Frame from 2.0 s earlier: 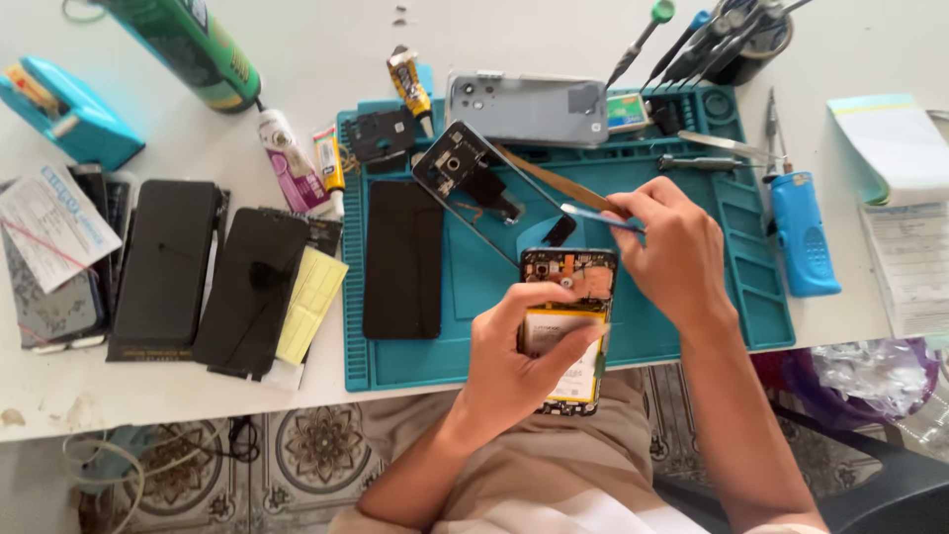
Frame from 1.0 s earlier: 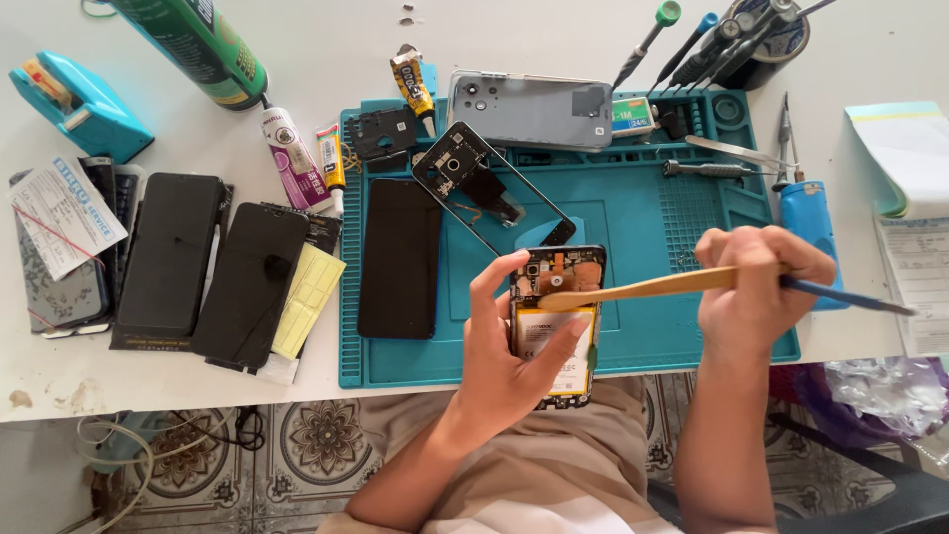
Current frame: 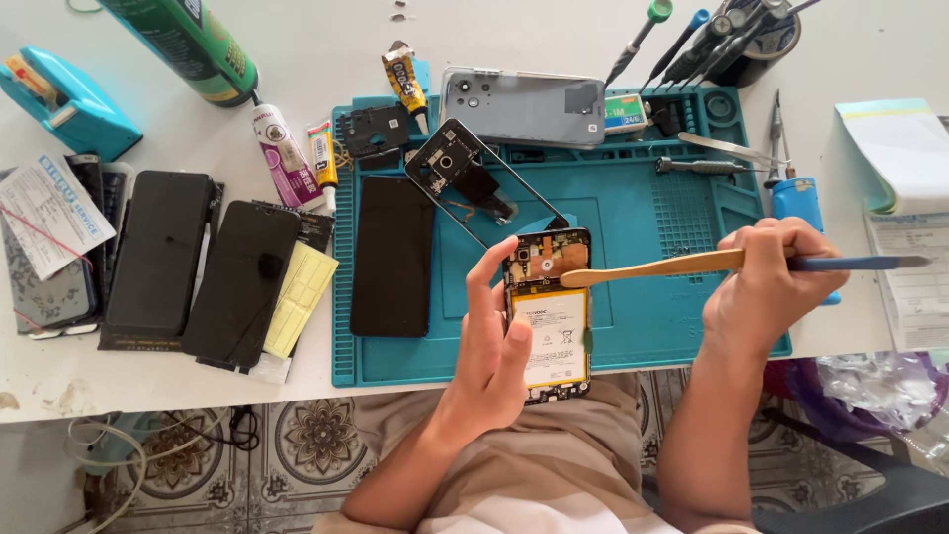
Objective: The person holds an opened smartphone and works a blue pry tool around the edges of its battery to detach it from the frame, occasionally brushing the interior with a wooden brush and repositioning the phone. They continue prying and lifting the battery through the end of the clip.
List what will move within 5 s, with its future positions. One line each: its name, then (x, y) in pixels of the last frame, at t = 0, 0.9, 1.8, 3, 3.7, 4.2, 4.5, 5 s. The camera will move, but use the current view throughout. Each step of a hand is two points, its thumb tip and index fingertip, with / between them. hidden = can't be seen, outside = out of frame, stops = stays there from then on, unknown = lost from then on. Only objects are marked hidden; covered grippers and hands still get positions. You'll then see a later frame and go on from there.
opened smartphone with exposed battery: (549, 316) (532, 306) (482, 264) (476, 262) (466, 261) stops
wooden brush: (658, 267) (671, 260) (644, 284) (576, 291) (576, 291) (576, 291) (576, 291) hidden
blue pry tool: (848, 263) (857, 280) (806, 275) (744, 306) (629, 359) (628, 350) stops
left hand: (525, 320)/(508, 242) (503, 311)/(478, 241) (514, 293)/(435, 231) (523, 296)/(474, 248) (518, 293)/(462, 248) (512, 291)/(457, 249) (514, 291)/(460, 249) (513, 292)/(450, 243)
right hand: (760, 229)/(758, 258) (781, 231)/(778, 270) (742, 235)/(741, 267) (741, 277)/(681, 253) (598, 320)/(586, 309) (591, 312)/(581, 304) (591, 316)/(579, 306) (593, 309)/(585, 300)

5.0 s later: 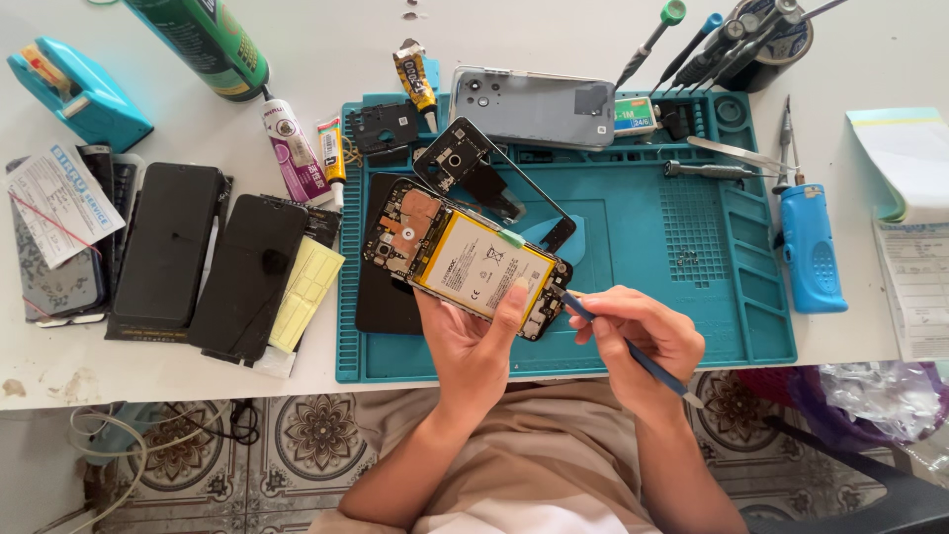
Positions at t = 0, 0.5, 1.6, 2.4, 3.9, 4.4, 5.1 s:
opened smartphone with exposed battery: (467, 260) (466, 268) (468, 263) (466, 262) (488, 272) (440, 273) (408, 289)
wooden brush: hidden hidden hidden hidden (614, 239) (583, 308) (561, 307)
blue pry tool: (632, 350) (634, 351) (639, 342) (633, 356) (672, 320) (664, 339) (634, 351)
left hand: (517, 292)/(456, 243) (521, 300)/(459, 259) (511, 295)/(455, 247) (539, 310)/(467, 255) (538, 313)/(469, 246) (495, 294)/(409, 251) (482, 301)/(370, 274)
right hand: (596, 311)/(589, 302) (600, 312)/(589, 301) (601, 311)/(590, 305) (595, 329)/(585, 321) (628, 279)/(617, 256) (621, 291)/(619, 300) (587, 298)/(593, 309)

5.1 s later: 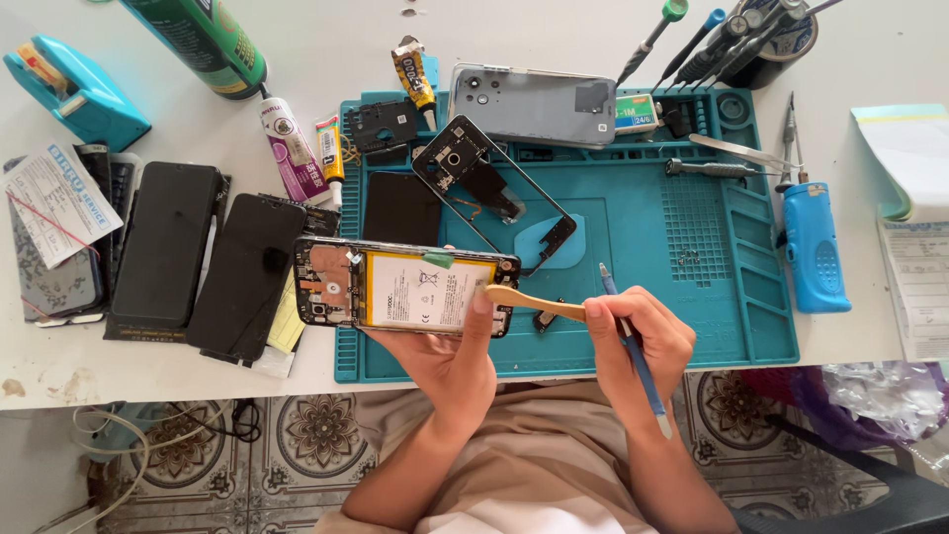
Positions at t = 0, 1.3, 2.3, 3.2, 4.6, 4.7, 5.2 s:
opened smartphone with exposed battery: (408, 288) (427, 277) (482, 271) (509, 280) (496, 270) stops
wooden brush: (560, 307) (556, 302) (520, 214) stops
blue pry tool: (635, 350) (629, 341) (623, 308) (632, 348) stops
left hand: (482, 300)/(370, 273) (505, 308)/(391, 264) (538, 318)/(459, 252) (555, 323)/(497, 267) (547, 309)/(482, 254) stops
right hand: (587, 297)/(594, 308) (579, 291)/(583, 307) (580, 289)/(592, 247) (572, 320)/(580, 326) (567, 321)/(588, 333) (567, 321)/(587, 330) (568, 326)/(576, 328)

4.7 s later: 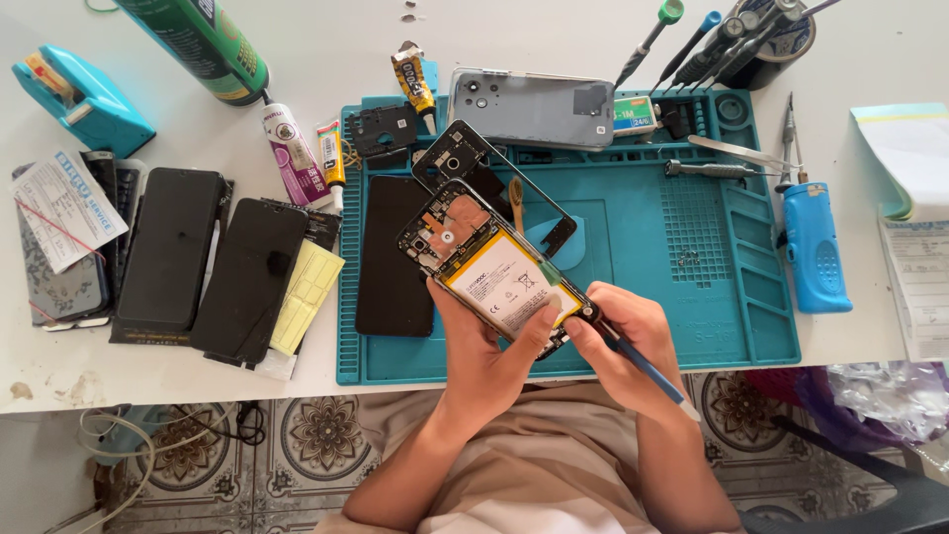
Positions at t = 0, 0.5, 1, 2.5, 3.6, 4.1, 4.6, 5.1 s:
opened smartphone with exposed battery: (497, 271) (497, 275) (497, 275) (484, 274) (450, 311) (471, 311) (475, 305) (482, 297)
blue pry tool: (638, 357) (635, 355) (641, 355) (638, 315) (641, 331) (622, 337) stops
left hand: (547, 310)/(480, 255) (549, 313)/(484, 259) (547, 315)/(477, 254) (540, 337)/(454, 260) (533, 390)/(452, 268) (557, 396)/(473, 269) (557, 395)/(457, 267) (562, 377)/(441, 264)
right hand: (569, 322)/(589, 331) (570, 328)/(577, 329) (572, 325)/(583, 331) (624, 291)/(597, 270) (621, 315)/(593, 286) (571, 329)/(580, 304) (574, 330)/(579, 313) (579, 325)/(582, 311)

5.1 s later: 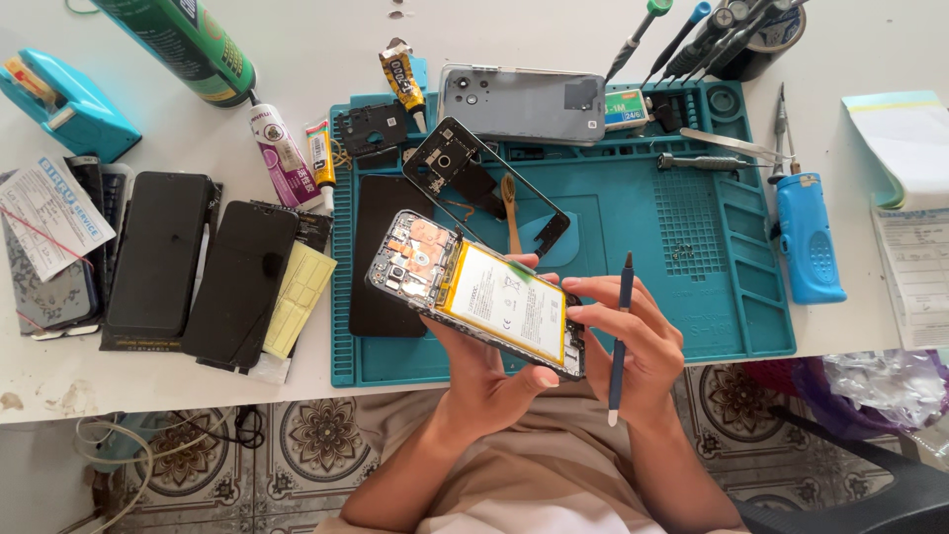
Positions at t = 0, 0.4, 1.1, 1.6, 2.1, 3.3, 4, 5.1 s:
blue pry tool: (620, 338) (615, 341) (610, 336) (613, 335) (613, 331) (612, 326) (581, 371) (587, 343)
left hand: (559, 374)/(435, 263) (557, 370)/(441, 261) (550, 347)/(442, 258) (551, 345)/(442, 255) (544, 340)/(443, 252) (508, 335)/(468, 242) (483, 335)/(475, 253) (477, 327)/(435, 277)
right hand: (575, 321)/(577, 307) (578, 317)/(577, 307) (572, 314)/(573, 302) (573, 316)/(573, 303) (569, 313)/(571, 302) (541, 331)/(571, 293) (544, 349)/(550, 340) (500, 366)/(552, 290)

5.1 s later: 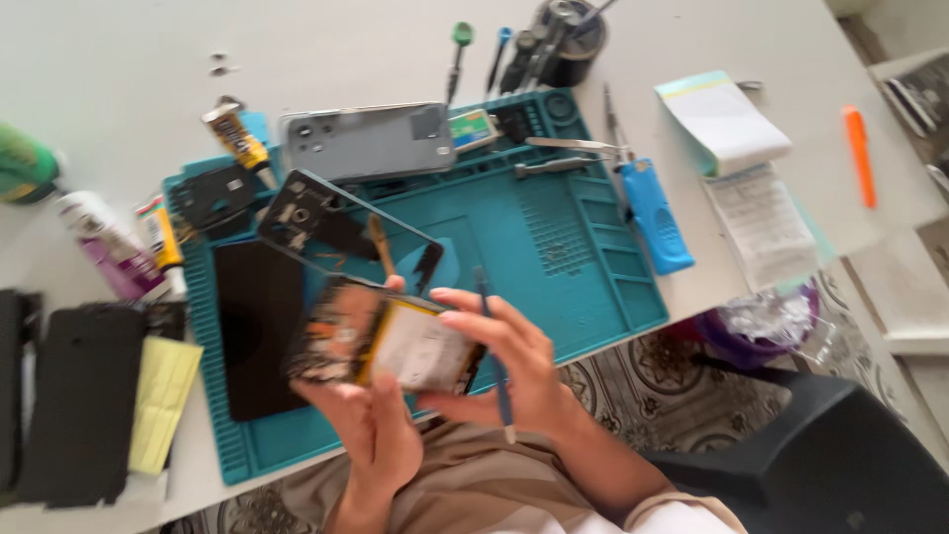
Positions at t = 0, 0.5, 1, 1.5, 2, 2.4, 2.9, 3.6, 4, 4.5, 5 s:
opened smartphone with exposed battery: (387, 340) (426, 324) (427, 323) (446, 327) (444, 323) (450, 352) (455, 419) (445, 416) (441, 408) (457, 392) (452, 403)
blue pry tool: (495, 356) (495, 343) (491, 347) (500, 344) (499, 343) (507, 359) (510, 387) (499, 383) (496, 377) (509, 365) (502, 369)
left hand: (386, 370)/(332, 329) (409, 356)/(368, 287) (400, 358)/(369, 290) (438, 385)/(393, 296) (445, 380)/(386, 290) (436, 399)/(378, 317) (442, 441)/(411, 407) (425, 417)/(404, 404) (424, 412)/(411, 392) (432, 395)/(420, 384) (464, 460)/(442, 424)
right hand: (420, 402)/(448, 314) (436, 383)/(452, 298) (444, 384)/(436, 314) (455, 381)/(447, 310) (471, 376)/(445, 303) (490, 398)/(442, 334) (516, 448)/(448, 397) (503, 449)/(430, 390) (505, 442)/(426, 384) (513, 422)/(441, 365) (507, 421)/(440, 369)

